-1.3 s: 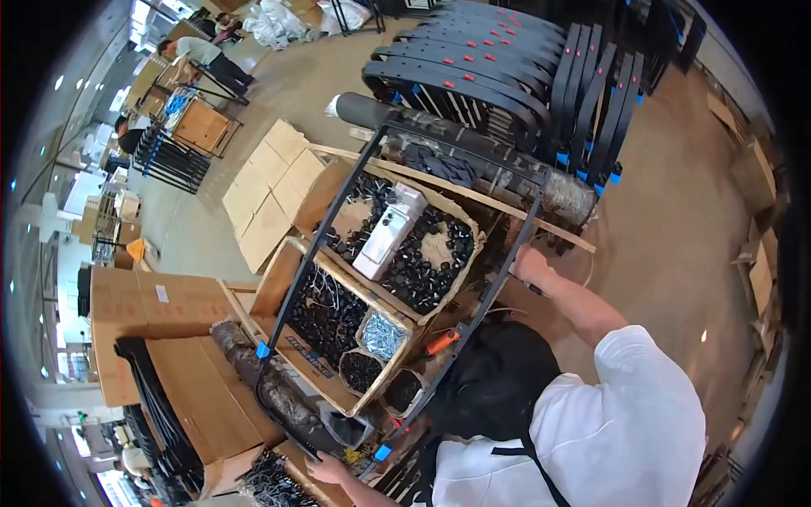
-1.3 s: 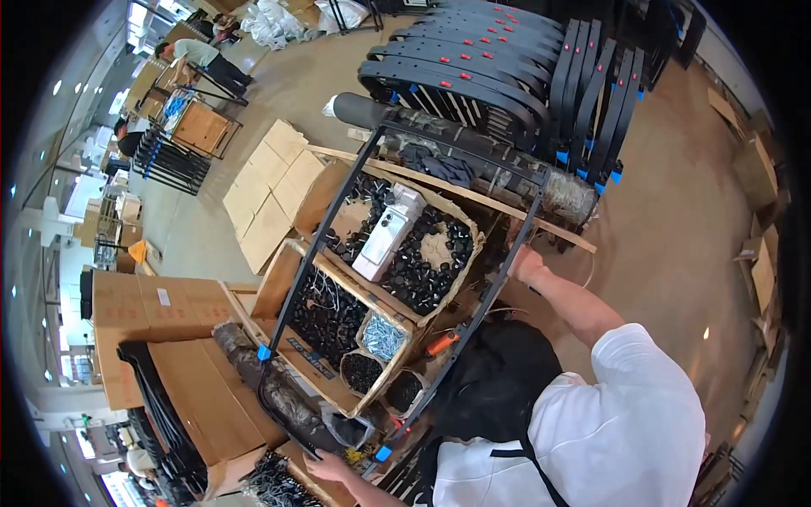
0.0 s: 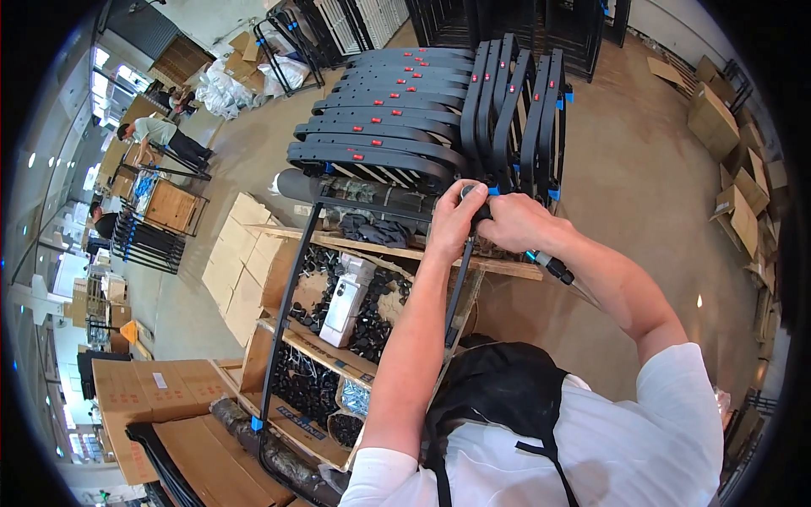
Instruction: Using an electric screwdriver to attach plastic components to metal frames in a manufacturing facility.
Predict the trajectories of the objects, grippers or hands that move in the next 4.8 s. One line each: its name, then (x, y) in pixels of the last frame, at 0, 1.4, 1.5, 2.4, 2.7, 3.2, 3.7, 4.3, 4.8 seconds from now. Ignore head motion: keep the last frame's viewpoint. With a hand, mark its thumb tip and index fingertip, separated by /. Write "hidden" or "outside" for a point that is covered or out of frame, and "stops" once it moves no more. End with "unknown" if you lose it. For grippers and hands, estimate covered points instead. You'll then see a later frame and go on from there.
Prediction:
black pistol-grip power screwdriver: (488, 215) (481, 214) (462, 211) (296, 176) (294, 179) (298, 181) (305, 185) (283, 187) (257, 318)
left hand: (481, 186)/(485, 189) (466, 179)/(474, 186) (439, 168)/(449, 175) (273, 164)/(284, 167) (274, 165)/(284, 168) (276, 168)/(287, 170) (277, 173)/(288, 174) (256, 174)/(268, 175) (226, 312)/(235, 308)
right hand: (486, 229)/(506, 230) (477, 231)/(486, 233) (448, 225)/(459, 226) (292, 187)/(305, 185) (291, 185)/(304, 185) (296, 189)/(311, 185) (301, 195)/(309, 195) (286, 197)/(294, 195) (251, 330)/(261, 321)

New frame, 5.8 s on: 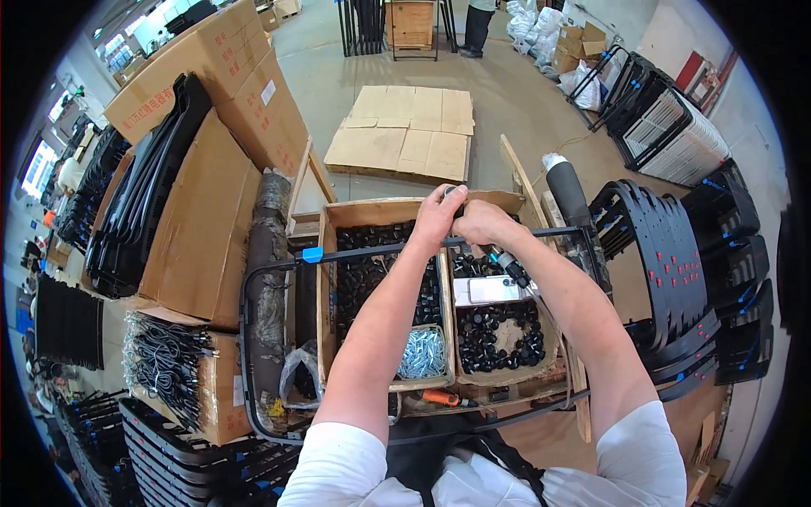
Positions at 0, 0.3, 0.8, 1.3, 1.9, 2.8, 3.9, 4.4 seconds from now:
black pistol-grip power screwdriver: (474, 232) (474, 236) (477, 229) (519, 390) (508, 453) (499, 450) (367, 367) (331, 321)
left hand: (463, 188)/(464, 197) (462, 189)/(465, 199) (467, 182)/(470, 193) (532, 369)/(528, 369) (520, 443)/(516, 437) (507, 440)/(504, 431) (348, 342)/(371, 352) (323, 301)/(328, 312)
right hand: (458, 231)/(470, 240) (460, 237)/(465, 240) (460, 229)/(462, 235) (508, 401)/(523, 412) (497, 461)/(512, 458) (489, 459)/(494, 448) (376, 398)/(376, 356) (343, 346)/(335, 311)

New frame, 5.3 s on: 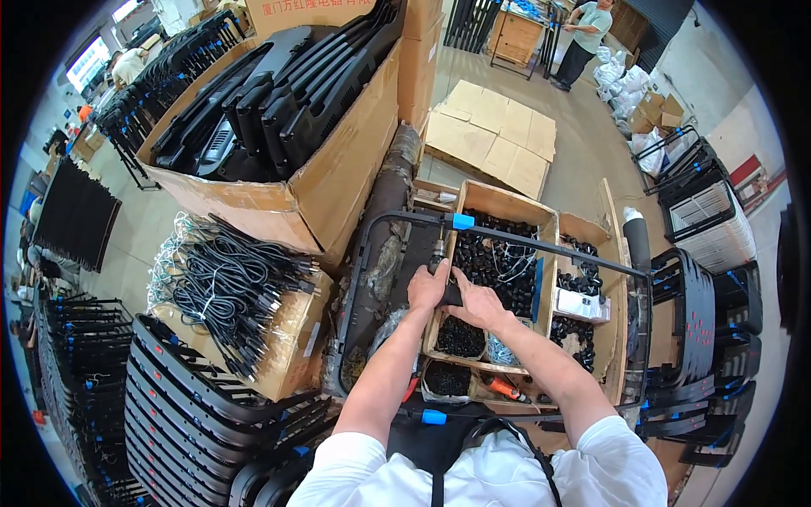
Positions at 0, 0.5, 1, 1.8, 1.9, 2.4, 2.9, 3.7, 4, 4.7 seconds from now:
black pistol-grip power screwdriver: (445, 283) (444, 278) (443, 279) (457, 287) (457, 288) (458, 283) (459, 278) (459, 282) (456, 294) (414, 455)
left hand: (447, 260)/(425, 269) (448, 257)/(425, 263) (449, 265)/(422, 266) (463, 276)/(439, 278) (463, 276)/(439, 278) (464, 273)/(439, 269) (466, 267)/(440, 262) (467, 273)/(442, 268) (463, 284)/(437, 278) (417, 449)/(410, 450)
right hand: (447, 311)/(457, 269) (447, 306)/(451, 277) (445, 312)/(451, 286) (466, 316)/(471, 291) (466, 316)/(472, 291) (463, 315)/(472, 281) (464, 309)/(471, 274) (462, 315)/(466, 290) (460, 327)/(464, 300) (435, 479)/(429, 457)

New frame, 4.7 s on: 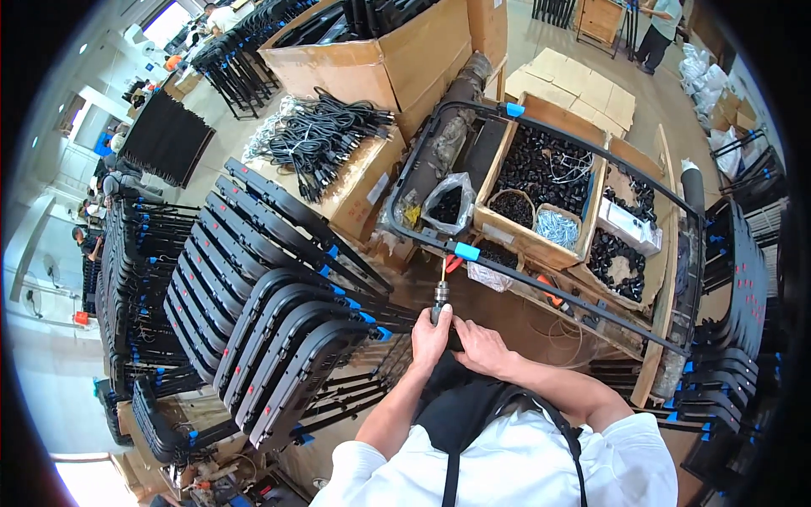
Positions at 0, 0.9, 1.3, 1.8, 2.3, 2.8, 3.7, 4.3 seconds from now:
black pistol-grip power screwdriver: (444, 317) (450, 297) (453, 295) (449, 290) (445, 296) (454, 313) (466, 301) (467, 297)
left hand: (447, 306)/(441, 316) (454, 293)/(441, 298) (455, 283)/(442, 288) (456, 282)/(444, 287) (451, 292)/(440, 301) (462, 304)/(453, 312) (472, 292)/(458, 297) (473, 290)/(459, 293)
right hand: (457, 354)/(457, 320) (448, 339)/(457, 302) (456, 331)/(464, 291) (460, 328)/(455, 300) (443, 340)/(445, 313) (456, 351)/(467, 325) (464, 341)/(478, 300) (467, 338)/(471, 308)

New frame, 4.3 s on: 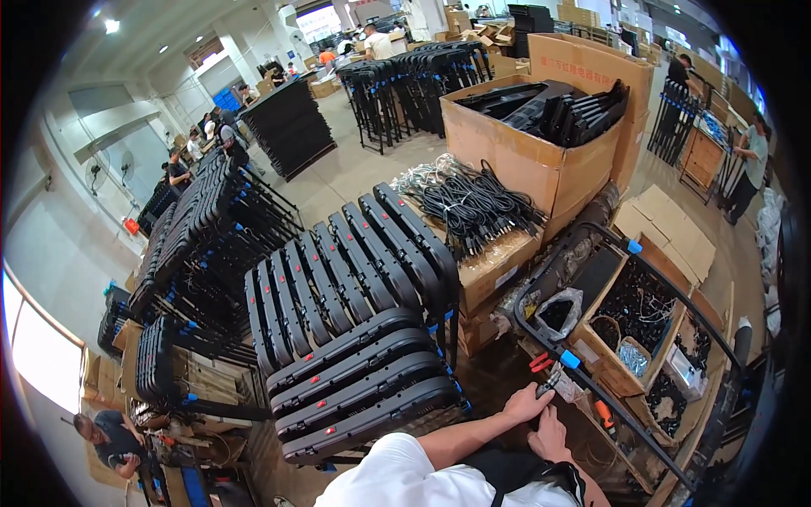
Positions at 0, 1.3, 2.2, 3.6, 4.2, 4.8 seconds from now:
black pistol-grip power screwdriver: (544, 398) (559, 456) (630, 469) (643, 469) stops
black plastic screw-in foot: hidden hidden (653, 405) (733, 367) stops
black plastic screw-in foot: hidden hidden hidden (682, 473) (682, 496) (684, 493)
left hand: (553, 393)/(535, 393) (550, 442)/(542, 443) (652, 415)/(657, 403) (730, 368)/(736, 367) stops
right hand: (531, 433)/(544, 408) (539, 478)/(562, 463) (628, 476)/(628, 474) (679, 477)/(684, 469) (678, 501)/(685, 495) (681, 494)/(685, 492)

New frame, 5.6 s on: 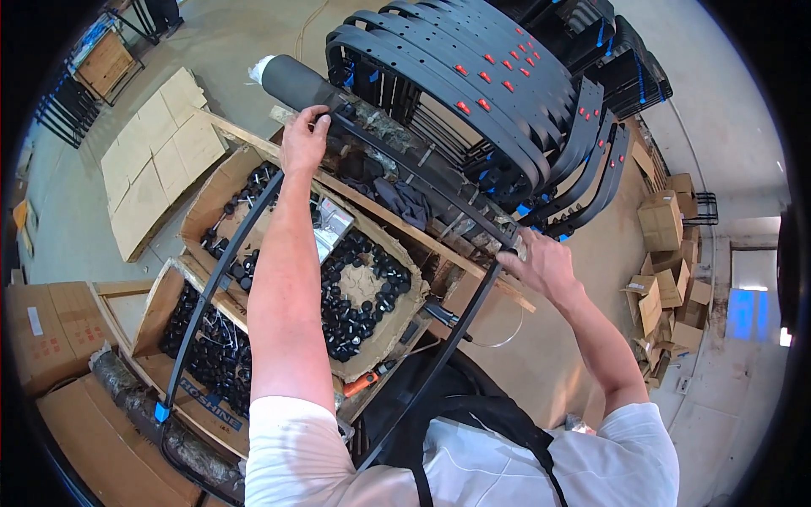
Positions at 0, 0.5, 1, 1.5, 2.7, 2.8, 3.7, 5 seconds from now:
black metal tube frame with blue clips: (329, 304) (329, 304) (329, 304) (329, 304) (329, 304) (329, 304) (329, 304) (267, 347)
black plastic screw-in foot: (318, 120) (316, 115) (327, 118) (323, 116) (329, 97) (324, 94) (351, 86) hidden
left hand: (321, 119)/(322, 110) (319, 115)/(318, 104) (331, 117)/(332, 106) (316, 124)/(290, 91) (337, 124)/(330, 107) (335, 123)/(328, 104) (356, 108)/(354, 84) (354, 427)/(352, 424)
right hand: (507, 261)/(524, 255) (520, 263)/(519, 256) (514, 259)/(526, 254) (502, 250)/(521, 254) (507, 262)/(521, 254) (519, 275)/(531, 269) (516, 244)/(531, 248) (340, 114)/(337, 96)

